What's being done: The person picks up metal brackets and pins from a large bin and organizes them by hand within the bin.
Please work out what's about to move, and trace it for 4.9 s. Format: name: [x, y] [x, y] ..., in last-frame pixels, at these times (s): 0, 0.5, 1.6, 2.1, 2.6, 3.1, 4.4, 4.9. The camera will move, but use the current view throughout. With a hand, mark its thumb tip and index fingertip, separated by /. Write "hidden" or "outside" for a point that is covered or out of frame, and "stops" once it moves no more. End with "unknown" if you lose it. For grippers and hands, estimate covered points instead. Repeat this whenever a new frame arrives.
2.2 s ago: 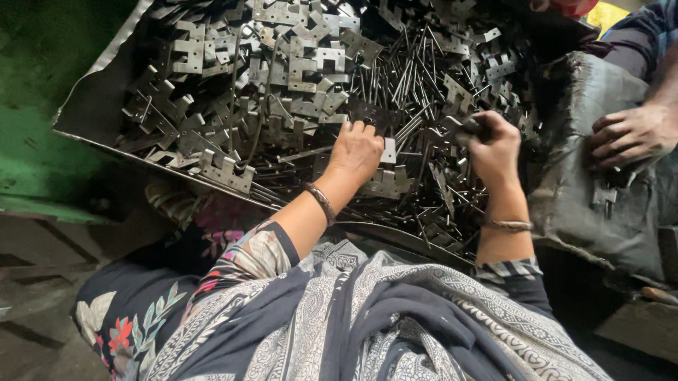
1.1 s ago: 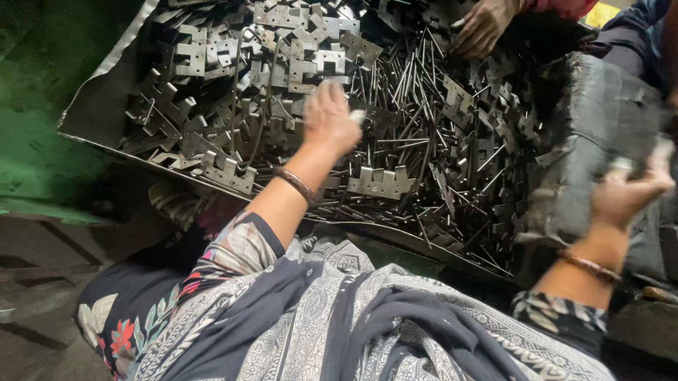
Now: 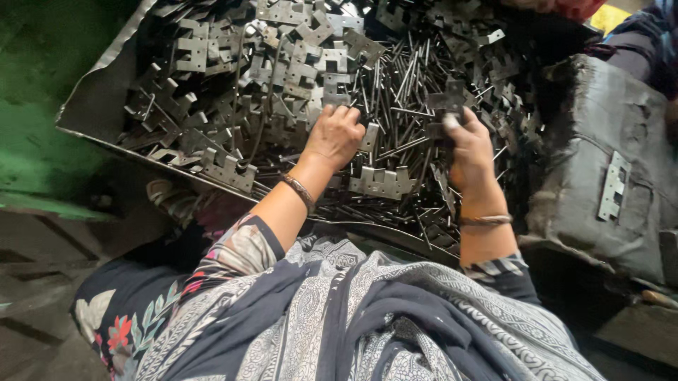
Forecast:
notched steel hinge plate: [367, 135] [353, 119] outside [663, 202] [668, 195] [655, 214] hidden hidden
dark notched hinge plate: [447, 108] [447, 125] outside [666, 206] [670, 198] [658, 217] hidden hidden
notched steel hinge plate: [382, 182] [382, 182] [382, 182] [382, 182] [382, 182] [382, 184] [472, 138] [475, 145]
notched steel hinge plate: hidden hidden hidden hidden [343, 91] [377, 140] [355, 139] [472, 140]
left hand: [352, 130]/[350, 134] [355, 114]/[364, 104] [355, 133]/[359, 118] [367, 134]/[366, 124] [287, 69]/[303, 57] [370, 144]/[364, 139] [351, 120]/[366, 112] [369, 183]/[360, 145]
right hand: [443, 121]/[439, 108] [418, 162]/[420, 155] [674, 232]/outside [624, 223]/[618, 202] [625, 210]/[621, 188] [411, 198]/[406, 160] [472, 144]/[484, 111] [479, 164]/[486, 141]

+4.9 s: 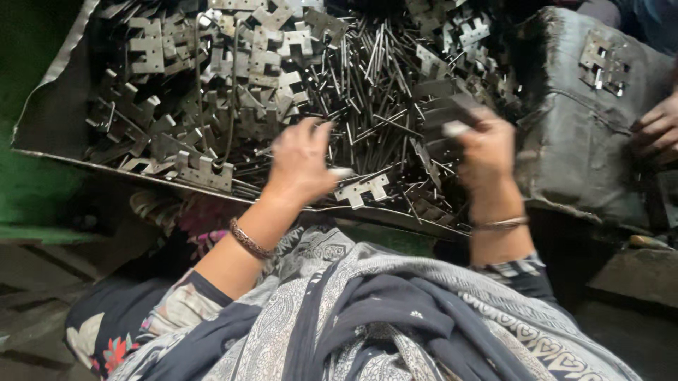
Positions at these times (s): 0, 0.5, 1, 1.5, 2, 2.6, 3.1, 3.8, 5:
notched steel hinge plate: [447, 114] [575, 122] [575, 122] hidden hidden hidden hidden hidden hidden
notched steel hinge plate: [443, 110] [572, 121] [572, 121] hidden hidden hidden hidden hidden hidden
shiny notched hinge plate: [362, 190] [362, 190] [402, 132] [394, 121] [361, 124] [592, 99] [588, 135] [588, 135] hidden
notched steel hinge plate: hidden [280, 127] [283, 138] [328, 162] [321, 166] [590, 97] [585, 134] [585, 134] hidden
notched steel hinge plate: hidden hidden hidden hidden hidden [234, 101] [268, 99] [174, 81] hidden
dark notched hinge plate: hidden hidden hidden hidden hidden hidden [424, 154] [426, 136] hidden
left hand: [342, 170]/[326, 131] [289, 152]/[295, 134] [286, 122]/[291, 102] [338, 152]/[344, 144] [313, 135]/[326, 133] [255, 123]/[260, 101] [286, 100]/[279, 93] [170, 77]/[172, 70] [299, 166]/[295, 155]
right hand: [455, 134]/[460, 107] [486, 145]/[472, 116] [422, 155]/[416, 120] [415, 131]/[400, 113] [372, 146]/[370, 128] [573, 117]/[581, 100] [419, 162]/[426, 135] [450, 135]/[445, 120] [296, 165]/[287, 151]

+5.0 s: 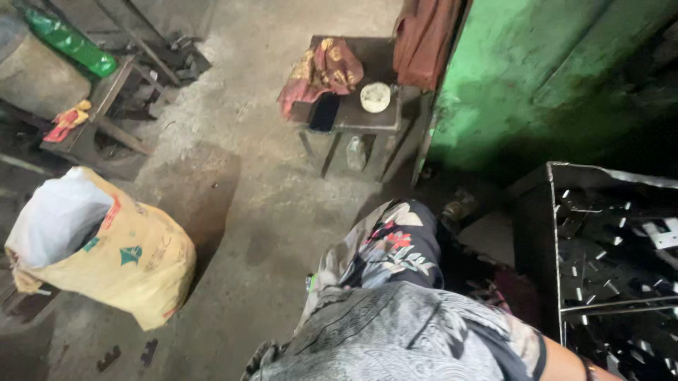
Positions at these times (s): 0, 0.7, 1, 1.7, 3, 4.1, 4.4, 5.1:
shiny notched hinge plate: hidden hidden hidden hidden [549, 286] [556, 266] [667, 330] outside
dark notched hinge plate: hidden hidden hidden hidden [637, 349] [576, 290] [670, 340] outside
left hand: [531, 278]/[537, 267] [515, 256]/[522, 243] [584, 266]/[596, 248] [530, 212]/[551, 187] [538, 274]/[542, 275] [564, 253]/[586, 279] [562, 310]/[584, 270] [571, 250]/[572, 248]
right hand: [543, 277]/[545, 262] [427, 230]/[430, 212] [524, 231]/[535, 213] outside [622, 367]/[645, 340] [568, 309]/[596, 276] [677, 367]/outside outside

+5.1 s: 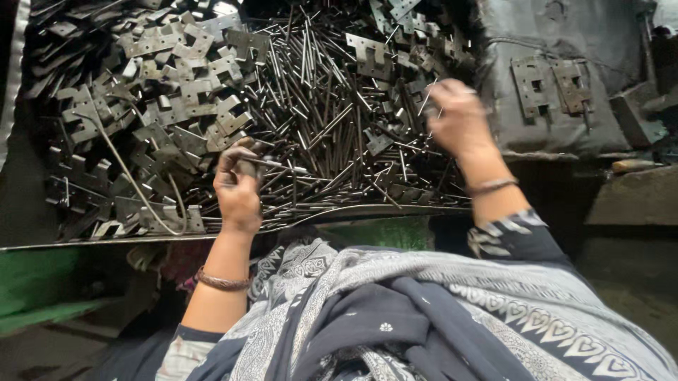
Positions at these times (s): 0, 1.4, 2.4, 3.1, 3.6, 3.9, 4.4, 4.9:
notched steel hinge plate: [242, 161] [210, 151] [452, 63] [553, 79] [553, 79] [553, 79] [553, 79] hidden
dark notched hinge plate: hidden [334, 128] [457, 68] [555, 81] [555, 81] [555, 81] [555, 81] hidden
shiny notched hinge plate: hidden hidden [235, 109] [265, 161] [214, 171] [214, 166] [196, 185] [200, 189]
dark notched hinge plate: hidden hidden hidden hidden [434, 135] [444, 77] [371, 69] [326, 108]
left hand: [257, 154]/[256, 151] [236, 147]/[231, 130] [264, 123]/[235, 95] [251, 151]/[266, 147] [209, 148]/[222, 147] [211, 166]/[212, 138] [192, 168]/[197, 147] [201, 177]/[198, 154]
right hand: [433, 110]/[431, 90] [345, 136]/[337, 95] [461, 94]/[464, 67] [451, 151]/[431, 126] [445, 142]/[429, 124] [452, 66]/[445, 67] [385, 85]/[371, 69] [375, 106]/[346, 90]

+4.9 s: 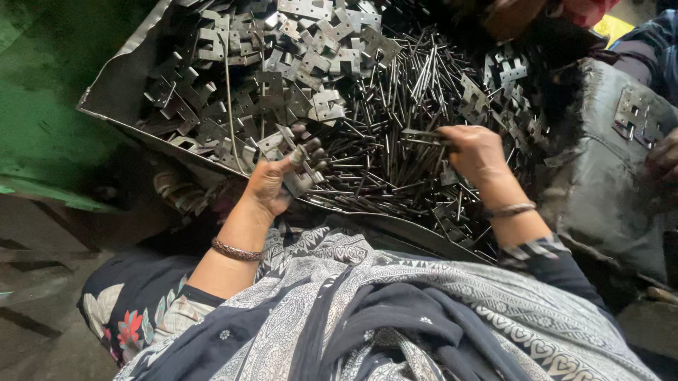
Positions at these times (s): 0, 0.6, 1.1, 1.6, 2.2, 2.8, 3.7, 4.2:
shiny notched hinge plate: [291, 161] [359, 169] [341, 175] [317, 146] [283, 150] [334, 171] [600, 171] [593, 169]
dark notched hinge plate: [426, 138] [391, 171] [619, 165] [614, 179] [614, 179] hidden hidden hidden
notched steel hinge plate: [475, 99] [475, 99] [475, 99] [469, 79] [425, 139] [358, 175] [603, 173] [597, 170]
left hand: [300, 151]/[301, 131] [379, 167]/[381, 167] [324, 180]/[326, 179] [319, 167]/[319, 158] [279, 135]/[285, 132] [331, 160]/[349, 149] [337, 132]/[330, 113] [320, 104]/[316, 91]
right hand: [455, 153]/[438, 130] [396, 185]/[393, 162] [616, 182]/[630, 161] [453, 103]/[463, 69] [450, 152]/[455, 136] [379, 195]/[375, 178] [547, 159]/[551, 139] [369, 169]/[367, 133]

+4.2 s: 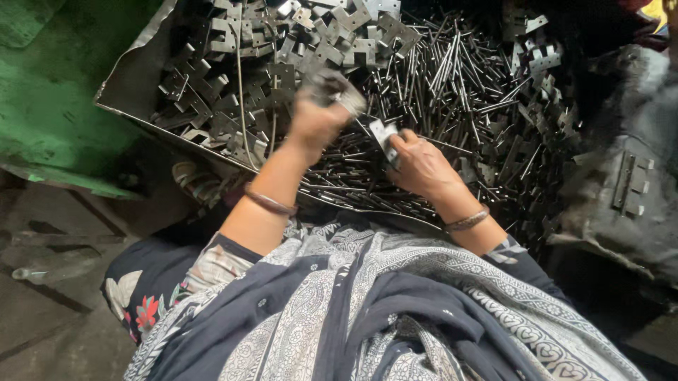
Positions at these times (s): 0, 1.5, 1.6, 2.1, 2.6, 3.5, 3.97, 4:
notched steel hinge plate: [386, 140] outside outside outside hidden hidden hidden hidden
shiny notched hinge plate: [337, 93] [340, 148] [342, 148] [345, 157] [376, 149] [674, 173] stops
dark notched hinge plate: hidden hidden hidden [490, 163] [387, 165] outside stops
notched steel hinge plate: hidden hidden hidden hidden hidden [344, 91] [366, 97] [354, 90]
left hand: [347, 103]/[343, 90] [338, 143]/[342, 132] [342, 148]/[347, 133] [359, 152]/[364, 143] [374, 140]/[395, 131] [349, 88]/[349, 94] [367, 122]/[364, 83] [361, 119]/[351, 65]
right hand: [391, 169]/[392, 133] [646, 171]/[661, 163] [550, 155]/[551, 150] [480, 173]/[477, 157] [397, 168]/[394, 137] [528, 139]/[549, 124] [511, 158]/[525, 136] [512, 159]/[524, 137]

